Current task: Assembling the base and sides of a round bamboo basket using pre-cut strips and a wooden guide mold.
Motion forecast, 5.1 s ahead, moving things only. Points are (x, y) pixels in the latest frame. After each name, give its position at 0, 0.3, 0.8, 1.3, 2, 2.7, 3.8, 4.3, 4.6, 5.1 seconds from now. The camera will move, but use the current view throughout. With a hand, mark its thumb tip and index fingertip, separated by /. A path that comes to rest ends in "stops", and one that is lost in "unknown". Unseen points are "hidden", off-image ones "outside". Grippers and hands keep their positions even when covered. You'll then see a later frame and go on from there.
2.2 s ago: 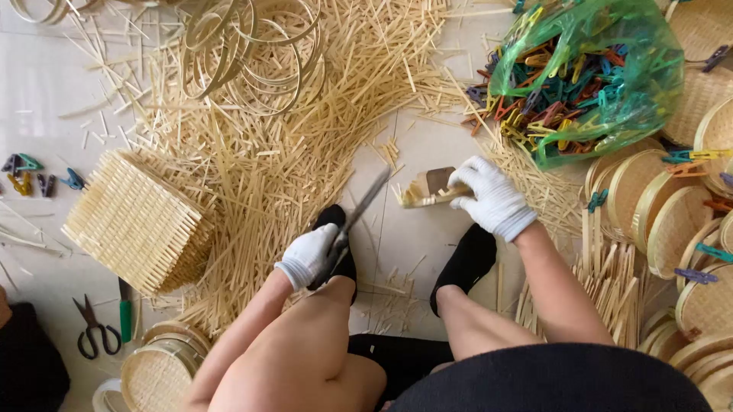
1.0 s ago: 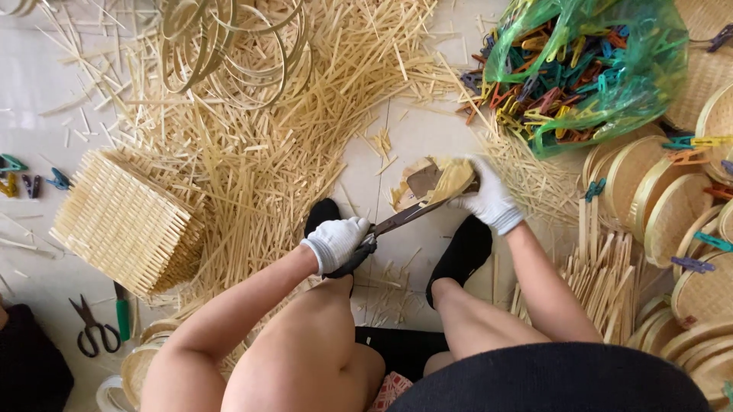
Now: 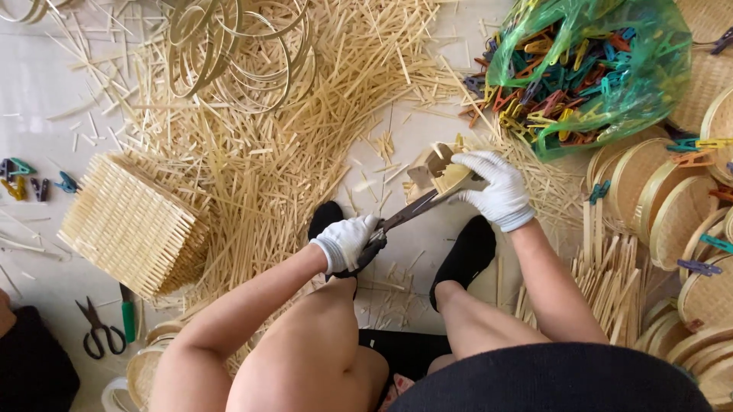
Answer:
large black scissors: (386, 227) (390, 228) (390, 227) (384, 228) (380, 231) (384, 227) (384, 219) (380, 231) (392, 225) (376, 238)
round woven bamboo basket: (447, 184) (441, 189) (433, 198) (426, 199) (447, 181) (439, 187) (441, 186) (447, 188) (445, 193) (447, 202)
left hand: (380, 250)/(369, 233) (388, 240)/(377, 231) (383, 244)/(376, 225) (378, 246)/(362, 232) (366, 234)/(363, 250) (376, 239)/(373, 232) (381, 232)/(376, 216) (369, 242)/(359, 237) (389, 234)/(382, 226) (366, 251)/(357, 245)
right hand: (451, 200)/(456, 157) (444, 207)/(463, 141) (433, 205)/(442, 163) (425, 215)/(438, 166) (439, 199)/(463, 149) (440, 204)/(455, 161) (438, 205)/(451, 163) (446, 203)/(482, 141) (442, 210)/(479, 152) (449, 210)/(455, 179)

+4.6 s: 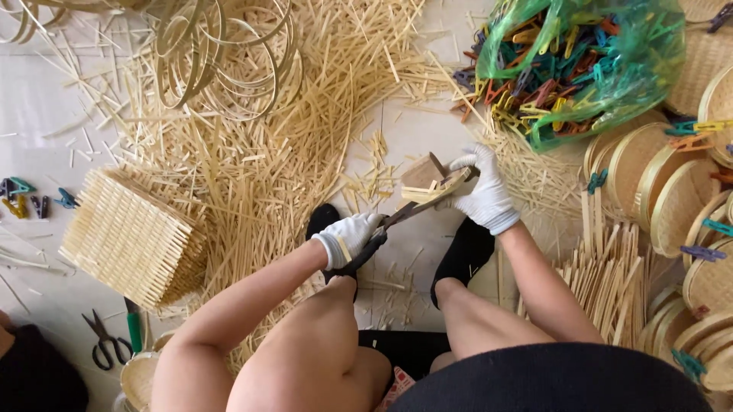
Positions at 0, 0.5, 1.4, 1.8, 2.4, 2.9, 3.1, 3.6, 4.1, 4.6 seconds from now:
large black scissors: (386, 225) (375, 242) (370, 228) (371, 235) (369, 225) (366, 225) (359, 221) (354, 211) (358, 264) (293, 177)
round wooden mold with block handle: (429, 179) (428, 186) (431, 180) (424, 185) (421, 180) (415, 183) (420, 182) (428, 189) (454, 169) (436, 169)
left hand: (383, 234)/(377, 227) (361, 253)/(352, 247) (363, 244)/(354, 241) (362, 249)/(356, 248) (363, 241)/(356, 245) (366, 246)/(357, 239) (359, 242)/(355, 246) (351, 224)/(351, 239) (332, 276)/(324, 263) (285, 193)/(262, 186)
right hand: (435, 208)/(468, 148) (442, 208)/(446, 176) (434, 211)/(445, 177) (429, 214)/(441, 182) (424, 209)/(443, 172) (415, 213)/(434, 176) (419, 211)/(440, 171) (436, 202)/(453, 178) (484, 170)/(470, 166) (461, 188)/(465, 154)

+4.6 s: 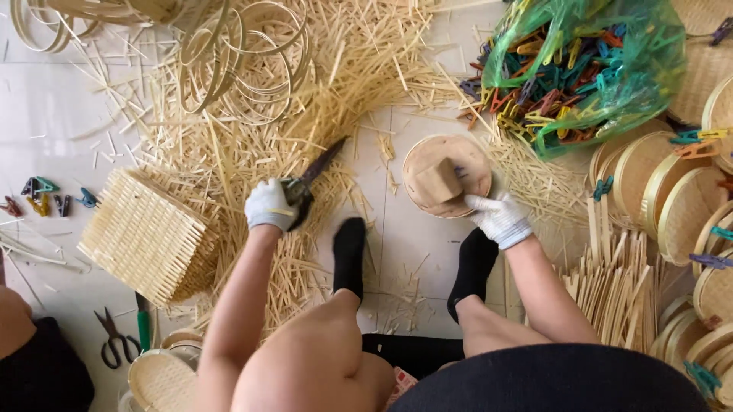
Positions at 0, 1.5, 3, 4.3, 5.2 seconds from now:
large black scissors: (306, 181) (319, 169) stops
round wooden mold with block handle: (444, 177) (401, 217) (279, 197) stops
round woven bamboo basket: (442, 209) (403, 189) (403, 221) (403, 223) (403, 210)
left hand: (297, 199)/(275, 192) (391, 179)/(396, 187) (332, 194)/(340, 181) (390, 190)/(386, 186) (380, 175)/(382, 169)
right hand: (469, 196)/(473, 164) (432, 189)/(423, 192) (411, 185)/(410, 182) (414, 187)/(415, 184) (436, 190)/(441, 189)

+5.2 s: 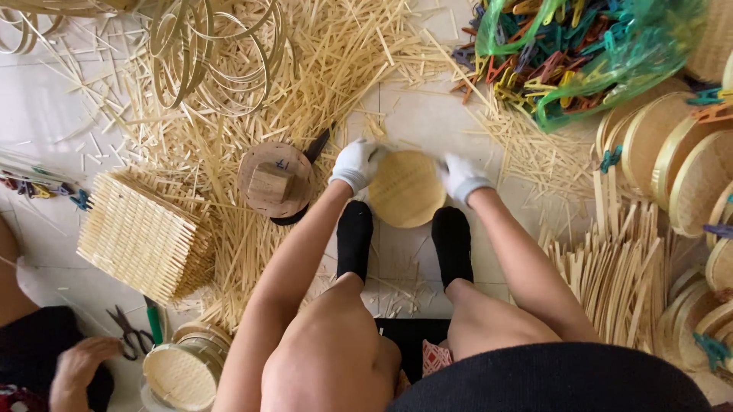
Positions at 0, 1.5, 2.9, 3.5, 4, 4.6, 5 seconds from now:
round woven bamboo basket: (405, 189) (404, 194) (413, 197) (410, 200) stops
long thin bamboo strip: hidden hidden (578, 267) (525, 164) (529, 164) (502, 200) (498, 212)
left hand: (379, 154)/(382, 147) (385, 163)/(383, 159) (385, 174)/(383, 168) (382, 179)/(377, 176) (397, 180)/(385, 175) (383, 177)/(385, 172) (389, 176)/(386, 174)
right hand: (439, 166)/(444, 166) (430, 161)/(428, 156) (485, 195)/(487, 180) (436, 167)/(433, 167) (428, 167)/(427, 164) (422, 173)/(423, 167) (424, 172)/(427, 167)

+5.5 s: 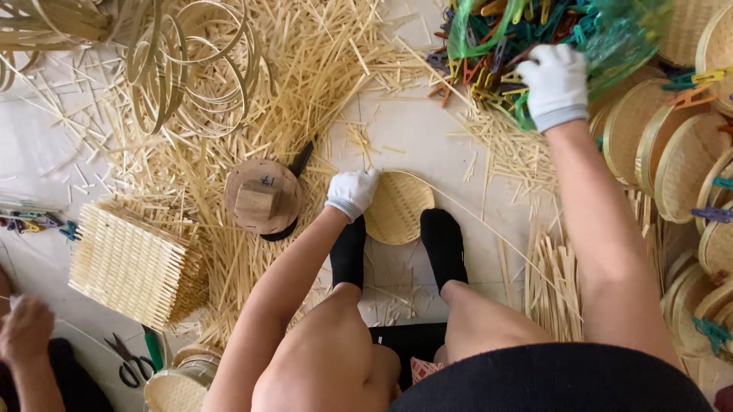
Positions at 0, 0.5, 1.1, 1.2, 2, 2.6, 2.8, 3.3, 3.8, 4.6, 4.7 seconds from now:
round woven bamboo basket: (396, 207) (395, 207) (399, 190) (408, 187) (409, 197) (401, 208) (399, 207) (393, 199) stops
long thin bamboo strip: (475, 219) (483, 203) (402, 152) (403, 154) (410, 164) (389, 176) (388, 174) (391, 157) (389, 165) (395, 164) (398, 164)
red clothespin: hidden (404, 160) (375, 158) (368, 178) (371, 208) (372, 231) (369, 234) (389, 241) stops
left hand: (370, 181)/(369, 179) (377, 180)/(373, 178) (367, 183)/(361, 185) (358, 186)/(354, 191) (375, 190)/(370, 185) (370, 199)/(365, 204) (375, 183)/(369, 184) (357, 192)/(353, 191) (357, 203)/(369, 166) (373, 175)/(382, 162) (385, 167)/(397, 159)
right hand: (531, 69)/(525, 67) (405, 168)/(403, 153) (419, 156)/(410, 151) (397, 147)/(393, 150) (424, 164)/(428, 162) (403, 172)/(405, 170) (408, 172)/(405, 170) (409, 149)/(417, 147) (412, 172)/(411, 163) stops

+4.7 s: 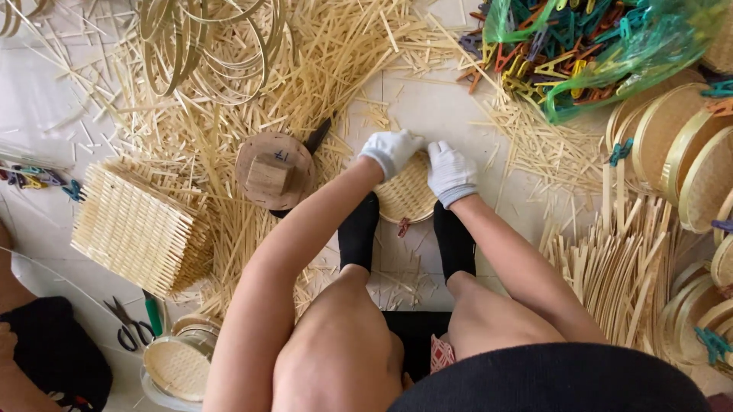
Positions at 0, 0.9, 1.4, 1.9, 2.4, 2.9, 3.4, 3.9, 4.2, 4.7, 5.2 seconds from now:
round woven bamboo basket: (407, 187) (407, 185) (406, 189) (407, 186) (404, 198) (403, 195) (406, 195) (407, 195) (408, 196) (406, 196) (411, 146)
long thin bamboo strip: (419, 150) (405, 149) (402, 144) (424, 144) (398, 163) (401, 159) (408, 157) (414, 159) (406, 160) (401, 160) (408, 102)
red clothespin: (403, 227) hidden hidden (438, 195) hidden hidden hidden (440, 174) (425, 162) (418, 167) (461, 144)
left hand: (406, 151)/(419, 145) (370, 185)/(385, 149) (373, 179)/(384, 151) (407, 149)/(418, 140) (378, 175)/(374, 171) (385, 169)/(388, 159) (388, 160)/(387, 159) (391, 162)/(387, 162) (395, 165)/(390, 163) (402, 164)/(402, 162) (370, 162)/(373, 148)
right hand: (433, 162)/(432, 152) (426, 156)/(426, 149) (427, 156)/(426, 154) (431, 155)/(440, 147) (412, 166)/(419, 159) (420, 164)/(418, 159) (422, 163)/(423, 160) (434, 179)/(446, 169) (421, 169)/(425, 152) (422, 170)/(421, 168) (453, 149)/(457, 142)

